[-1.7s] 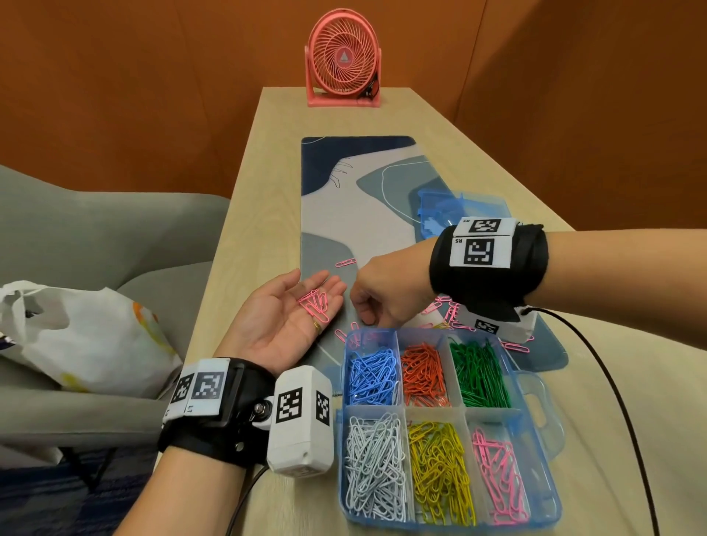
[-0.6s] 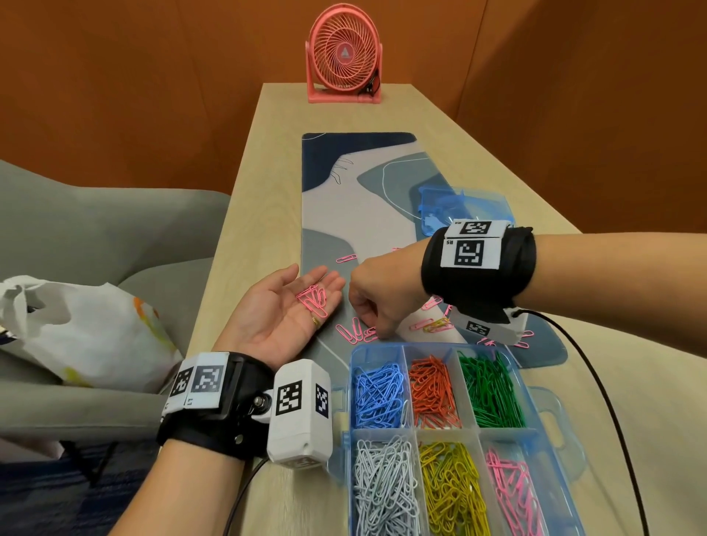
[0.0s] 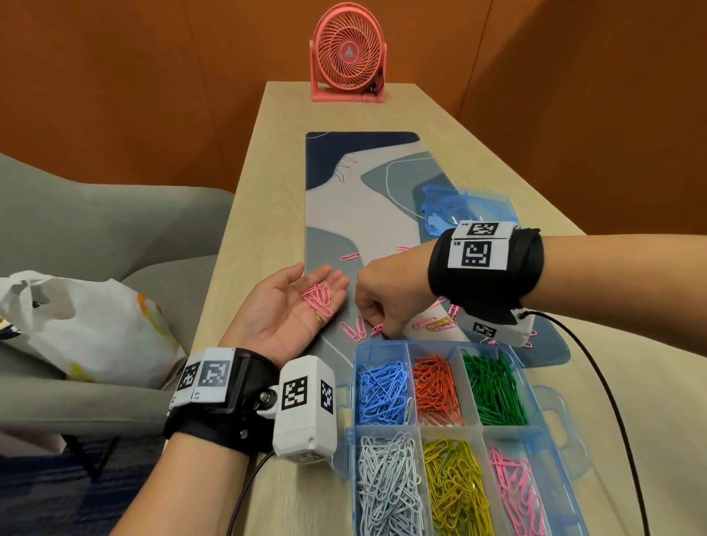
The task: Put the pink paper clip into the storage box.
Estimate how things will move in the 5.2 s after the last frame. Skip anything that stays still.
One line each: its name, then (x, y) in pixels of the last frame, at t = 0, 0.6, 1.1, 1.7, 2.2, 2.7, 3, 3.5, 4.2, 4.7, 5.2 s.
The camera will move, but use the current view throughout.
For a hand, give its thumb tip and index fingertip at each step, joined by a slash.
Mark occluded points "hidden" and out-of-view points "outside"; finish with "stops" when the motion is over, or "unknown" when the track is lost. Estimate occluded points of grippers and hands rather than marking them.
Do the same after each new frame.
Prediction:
bunch of pink paper clips: (318, 297) (316, 295) (310, 295) (325, 299) (328, 301) (328, 301) (328, 302) (339, 288) (340, 294) (333, 294) (333, 293)
pink paper clip: (377, 329) (328, 277) hidden hidden hidden hidden hidden hidden hidden hidden hidden
pink paper clip: (348, 330) (348, 330) (358, 318) (344, 276) hidden hidden hidden hidden hidden hidden hidden
pink paper clip: (361, 327) (361, 327) (365, 327) (346, 273) hidden hidden hidden hidden hidden hidden hidden
pink paper clip: hidden (410, 301) (410, 301) (410, 301) (410, 301) (417, 296) (434, 296) (431, 301) (341, 276) hidden hidden
pink paper clip: hidden (404, 286) (404, 286) (404, 286) (404, 286) (404, 286) (404, 286) (404, 286) (404, 286) (403, 289) (422, 291)
left hand: (309, 266)/(337, 269) (305, 270)/(337, 269) (302, 274)/(330, 270) (319, 277)/(351, 277) (323, 280)/(351, 277) (323, 278)/(352, 277) (321, 277)/(351, 277) (330, 261)/(363, 265) (334, 268)/(367, 272) (328, 270)/(358, 269) (328, 270)/(359, 270)
right hand: (381, 330)/(378, 322) (344, 278)/(338, 280) (367, 323)/(364, 322) (352, 264)/(352, 265) (419, 302)/(417, 293) (430, 293)/(425, 287) (440, 300)/(433, 290) (437, 306)/(432, 296) (345, 272)/(338, 269) (397, 291)/(408, 283) (424, 292)/(423, 285)

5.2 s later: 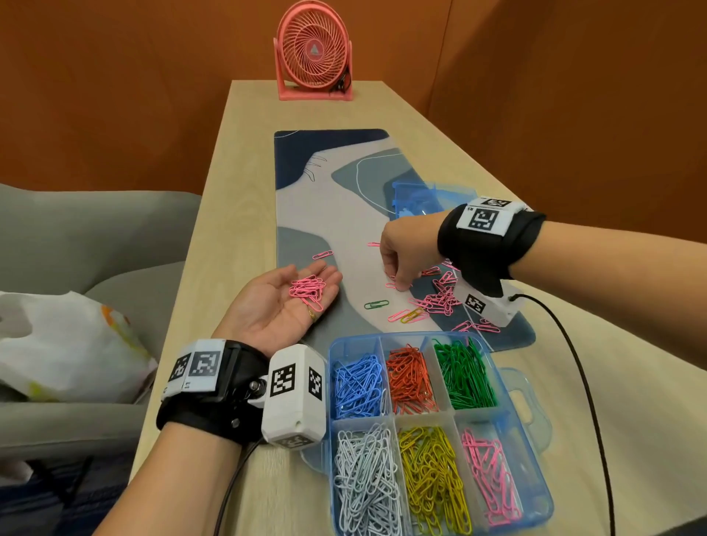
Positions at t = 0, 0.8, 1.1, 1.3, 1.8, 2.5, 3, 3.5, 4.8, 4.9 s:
pink paper clip: hidden (391, 269) (391, 269) (391, 269) (393, 270) (395, 268) (308, 255) hidden hidden hidden
right hand: (397, 286)/(397, 279) (337, 242)/(335, 249) (326, 252)/(318, 252) (336, 253)/(337, 257) (401, 271)/(393, 263) (403, 268)/(395, 266) (315, 264)/(303, 255) (385, 227)/(374, 234) (380, 250)/(384, 249) (379, 252)/(382, 250)

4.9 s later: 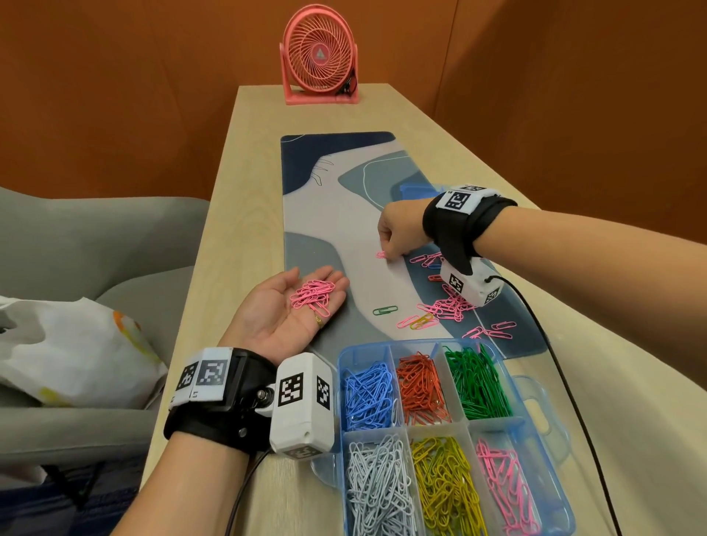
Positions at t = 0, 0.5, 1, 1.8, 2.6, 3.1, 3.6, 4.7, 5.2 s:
bunch of pink paper clips: (313, 295) (316, 296) (322, 300) (323, 301) (324, 300) (329, 300) stops
pink paper clip: (382, 255) (316, 282) hidden hidden hidden hidden hidden hidden hidden
left hand: (304, 270)/(338, 271) (308, 269)/(342, 270) (320, 274)/(352, 277) (323, 276)/(351, 275) (322, 273)/(354, 279) (327, 277)/(359, 277) (327, 273)/(352, 272) (325, 273)/(352, 275) (320, 273)/(357, 276)
right hand: (387, 257)/(390, 254) (323, 274)/(320, 271) (411, 326)/(412, 319) (447, 318)/(433, 301) (432, 284)/(425, 280) (336, 274)/(315, 278) (468, 309)/(442, 293) (450, 284)/(454, 286) (341, 266)/(336, 269)

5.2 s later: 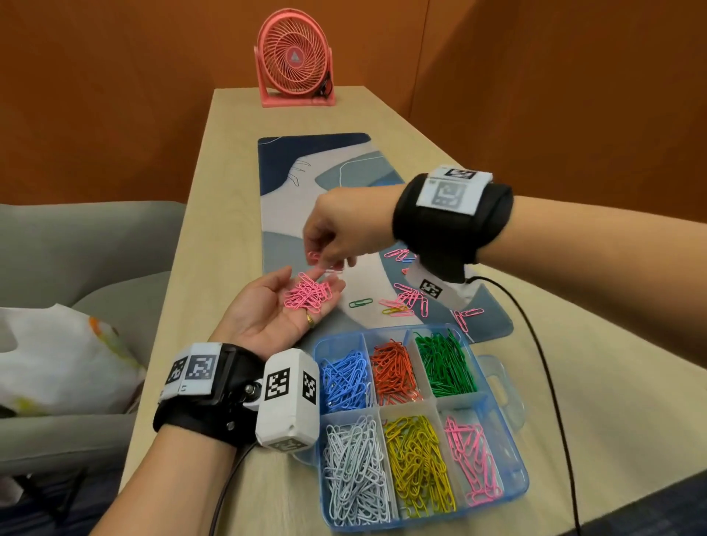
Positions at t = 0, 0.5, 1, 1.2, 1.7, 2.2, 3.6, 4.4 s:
right hand: (316, 260)/(312, 264) (407, 273)/(383, 280) (428, 324)/(395, 289) (413, 309)/(399, 294) (408, 291)/(407, 288) (403, 285)/(400, 286) (403, 308)/(396, 299) (381, 302)/(385, 301)

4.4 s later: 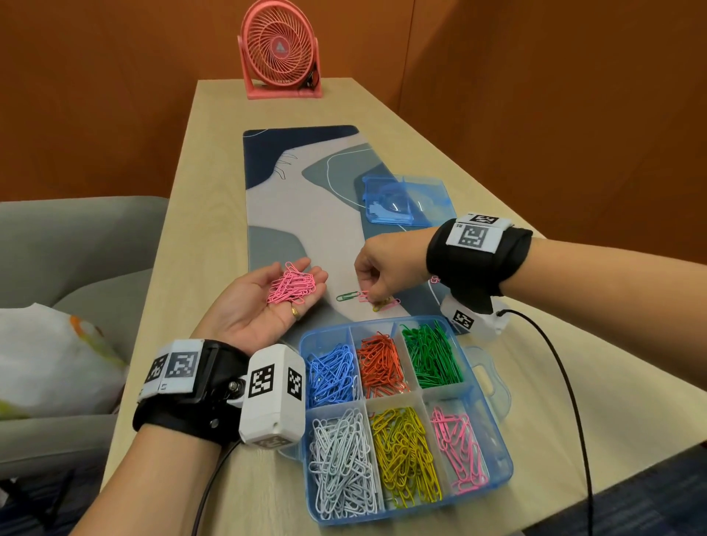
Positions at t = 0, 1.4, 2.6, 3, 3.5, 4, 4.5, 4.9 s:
left hand: (283, 266)/(313, 264) (287, 268)/(317, 267) (302, 266)/(320, 263) (290, 267)/(318, 262) stops
right hand: (368, 295)/(372, 294) (335, 268)/(331, 266) (443, 301)/(422, 275) (430, 297)/(426, 284) (444, 306)/(437, 283) (433, 279)/(428, 280) (412, 289)/(418, 280) (414, 284)/(417, 285)

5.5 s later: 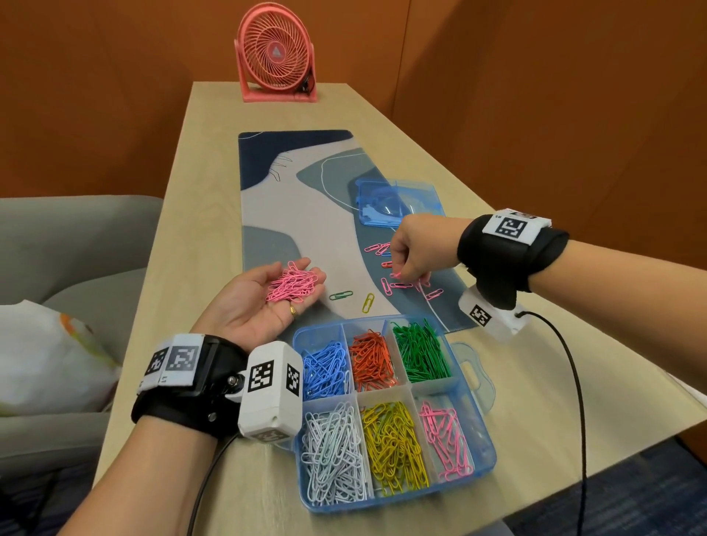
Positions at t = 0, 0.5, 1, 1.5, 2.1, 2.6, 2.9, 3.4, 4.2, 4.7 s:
pink paper clip: (434, 294) (434, 294) (434, 294) (434, 294) (426, 291) (425, 298) (375, 269) hidden hidden hidden
right hand: (405, 280)/(404, 279) (288, 269)/(275, 265) (383, 270)/(390, 271) (389, 286)/(394, 283) (431, 292)/(415, 287) (428, 298)/(426, 296) (383, 270)/(380, 271) (331, 243)/(316, 245) (419, 246)/(393, 245) (432, 239)/(418, 253)

